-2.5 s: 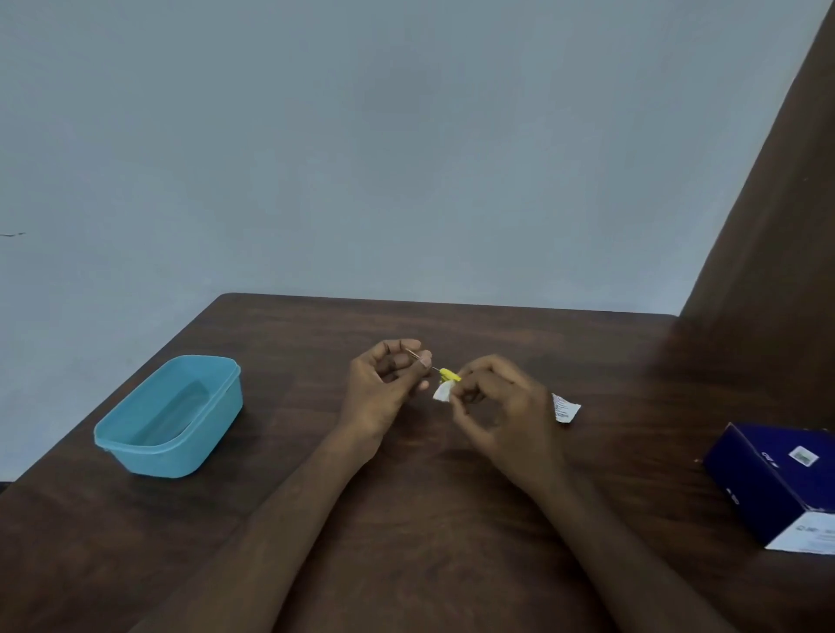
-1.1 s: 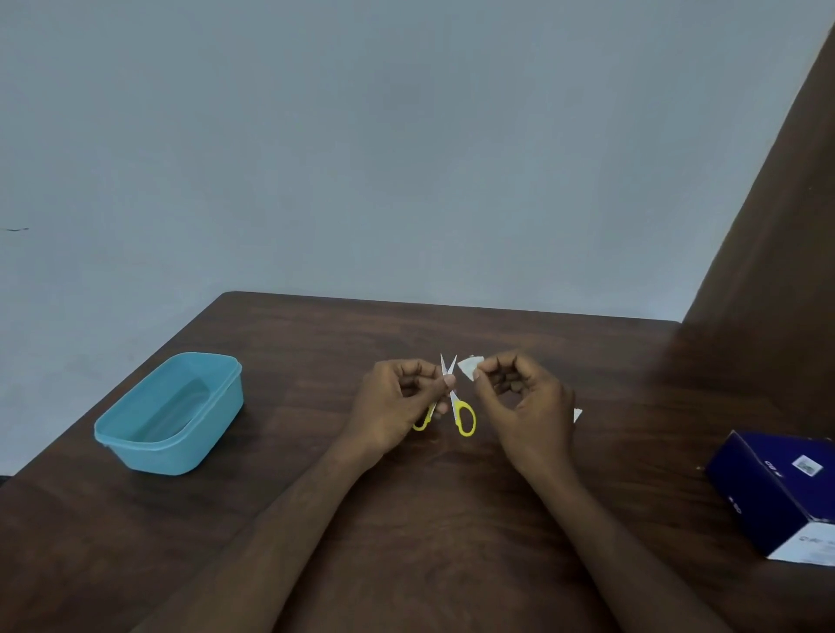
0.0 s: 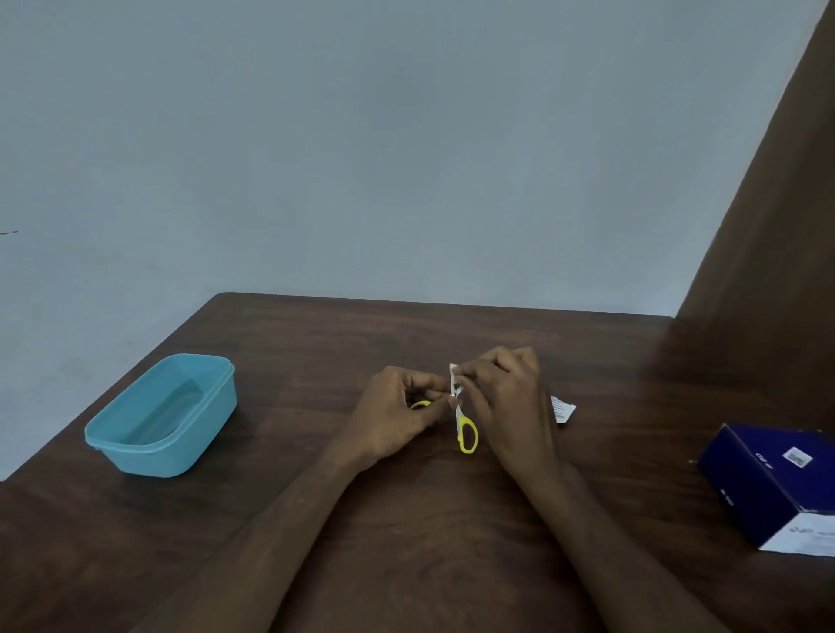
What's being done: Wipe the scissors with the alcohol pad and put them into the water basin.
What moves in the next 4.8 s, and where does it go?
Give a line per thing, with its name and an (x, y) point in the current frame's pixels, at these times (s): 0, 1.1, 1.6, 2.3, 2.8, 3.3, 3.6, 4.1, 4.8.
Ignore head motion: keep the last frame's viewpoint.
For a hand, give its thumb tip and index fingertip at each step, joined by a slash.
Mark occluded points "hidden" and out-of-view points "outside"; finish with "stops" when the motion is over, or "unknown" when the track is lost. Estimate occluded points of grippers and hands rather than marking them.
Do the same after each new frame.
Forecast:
small yellow-handled scissors: (458, 412) (453, 393) (462, 400) (457, 388) (447, 383) (454, 396) (457, 394) (457, 392) (469, 379)
white alcohol pad: (454, 377) (461, 372) (464, 365) (451, 378) (466, 376) (469, 368) (473, 366) (478, 365) (472, 366)
left hand: (454, 399)/(461, 395) (435, 373)/(436, 377) (452, 394)/(451, 384) (442, 387)/(439, 383) (438, 382)/(435, 377) (446, 391)/(441, 385) (445, 390)/(442, 384) (446, 390)/(443, 381) (457, 383)/(458, 372)
right hand: (464, 371)/(460, 370) (472, 372)/(467, 376) (474, 366)/(472, 369) (458, 381)/(464, 382) (474, 381)/(478, 381) (476, 377)/(480, 376) (475, 375)/(480, 373) (481, 370)/(488, 370) (494, 365)/(502, 366)

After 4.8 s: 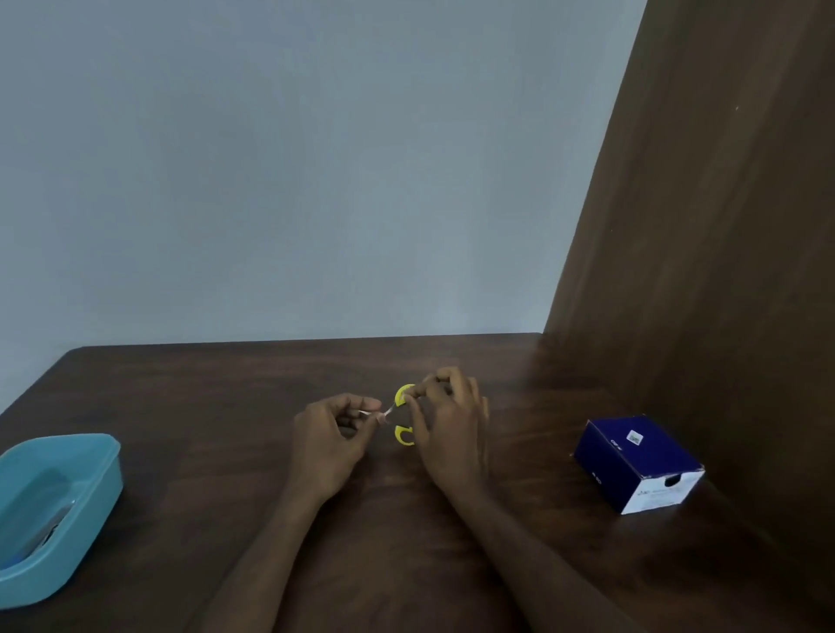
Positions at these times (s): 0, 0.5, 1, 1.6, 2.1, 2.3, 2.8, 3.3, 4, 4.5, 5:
small yellow-handled scissors: (390, 414) (382, 414) (365, 394) (360, 391) (366, 395) (366, 394) (365, 393) (365, 399) (364, 412) (385, 395) (354, 393)
white alcohol pad: (391, 401) (387, 403) (389, 406) (372, 418) (397, 406) (385, 407) (408, 397) (408, 404) (408, 415) (399, 413) (390, 412)
left hand: (378, 419)/(379, 409) (371, 413)/(369, 404) (352, 399)/(348, 394) (347, 395)/(344, 391) (352, 397)/(348, 392) (353, 397)/(349, 392) (350, 397)/(346, 393) (352, 399)/(352, 393) (350, 392)/(330, 376) (373, 403)/(369, 405) (338, 404)/(340, 409)
right hand: (411, 398)/(418, 397) (399, 399)/(398, 401) (396, 411)/(399, 410) (379, 424)/(383, 412) (402, 413)/(408, 393) (388, 415)/(395, 398) (410, 403)/(417, 397) (419, 396)/(396, 390) (391, 415)/(395, 409) (402, 402)/(405, 404) (387, 415)/(390, 400)

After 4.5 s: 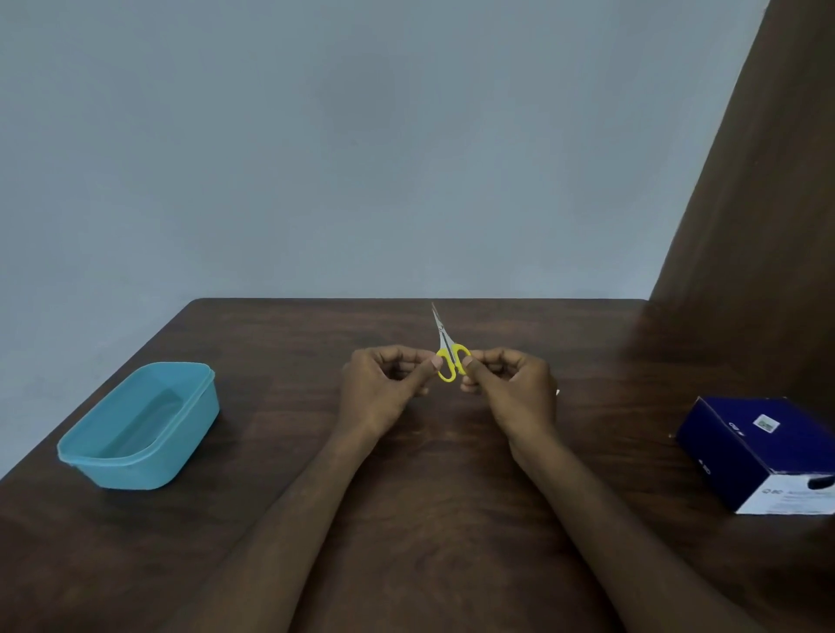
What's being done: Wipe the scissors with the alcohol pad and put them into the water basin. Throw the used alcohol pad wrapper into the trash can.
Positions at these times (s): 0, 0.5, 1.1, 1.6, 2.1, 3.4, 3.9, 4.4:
small yellow-handled scissors: (447, 348) (416, 345) (195, 359) (149, 430) hidden (138, 446) stops
white alcohol pad: (463, 370) (454, 368) (403, 391) (426, 383) (419, 389) (466, 355) (442, 364) (453, 374)
printed alcohol pad wrapper: (557, 392) (557, 392) (557, 392) (557, 392) (557, 392) (417, 381) (417, 384) (418, 389)
left hand: (436, 357)/(432, 359) (401, 356)/(403, 360) (174, 366)/(163, 365) (130, 432)/(116, 423) (169, 376)/(143, 378) (412, 378)/(408, 389) (421, 380)/(417, 391) (429, 382)/(420, 394)
right hand: (467, 359)/(470, 360) (450, 371)/(454, 355) (414, 386)/(409, 395) (436, 376)/(430, 384) (427, 380)/(422, 381) (476, 351)/(474, 348) (437, 377)/(436, 374) (431, 385)/(437, 381)

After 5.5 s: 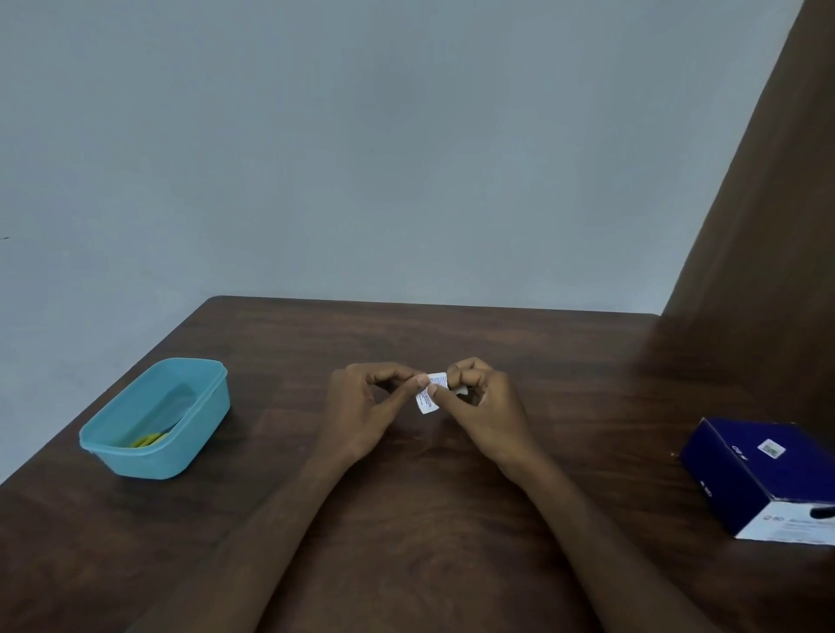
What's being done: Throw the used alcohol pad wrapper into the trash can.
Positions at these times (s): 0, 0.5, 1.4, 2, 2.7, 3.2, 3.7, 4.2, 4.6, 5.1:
white alcohol pad: (462, 389) (465, 374) (446, 377) (447, 384) (440, 382) hidden hidden hidden hidden hidden
printed alcohol pad wrapper: (432, 392) (421, 377) (425, 385) (424, 385) (426, 387) (426, 387) (426, 387) (438, 382) (431, 391) (435, 382)
left hand: (423, 379)/(428, 378) (411, 362)/(414, 366) (417, 370)/(418, 370) (418, 372)/(421, 371) (420, 372)/(421, 371) (420, 372)/(423, 372) (419, 369)/(422, 372) (422, 382)/(425, 376) (414, 377)/(420, 384) (428, 384)/(431, 379)
right hand: (427, 384)/(440, 399) (455, 375)/(451, 361) (437, 379)/(448, 366) (431, 388)/(440, 388) (429, 389)/(442, 374) (432, 387)/(450, 370) (433, 383)/(450, 361) (445, 385)/(440, 372) (443, 378)/(438, 381) (447, 373)/(443, 368)

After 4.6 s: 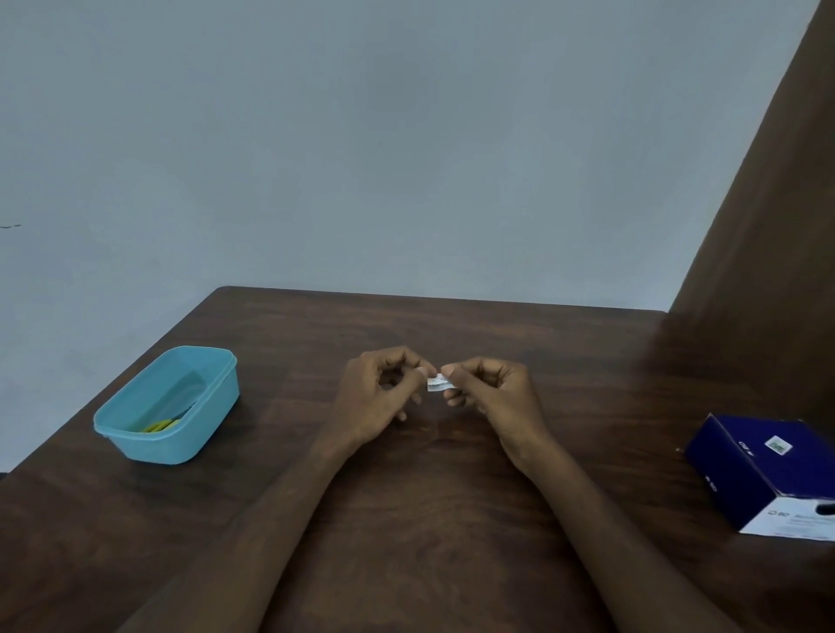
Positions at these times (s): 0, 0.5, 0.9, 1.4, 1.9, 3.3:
printed alcohol pad wrapper: (440, 382) (444, 374) (442, 378) (444, 386) (479, 422) outside
left hand: (421, 369)/(428, 375) (436, 376)/(439, 371) (433, 373)/(435, 369) (434, 389)/(434, 390) (441, 443)/(435, 415) outside
right hand: (450, 370)/(445, 373) (455, 365)/(451, 360) (448, 361)/(440, 380) (444, 383)/(442, 394) (474, 422)/(478, 415) outside

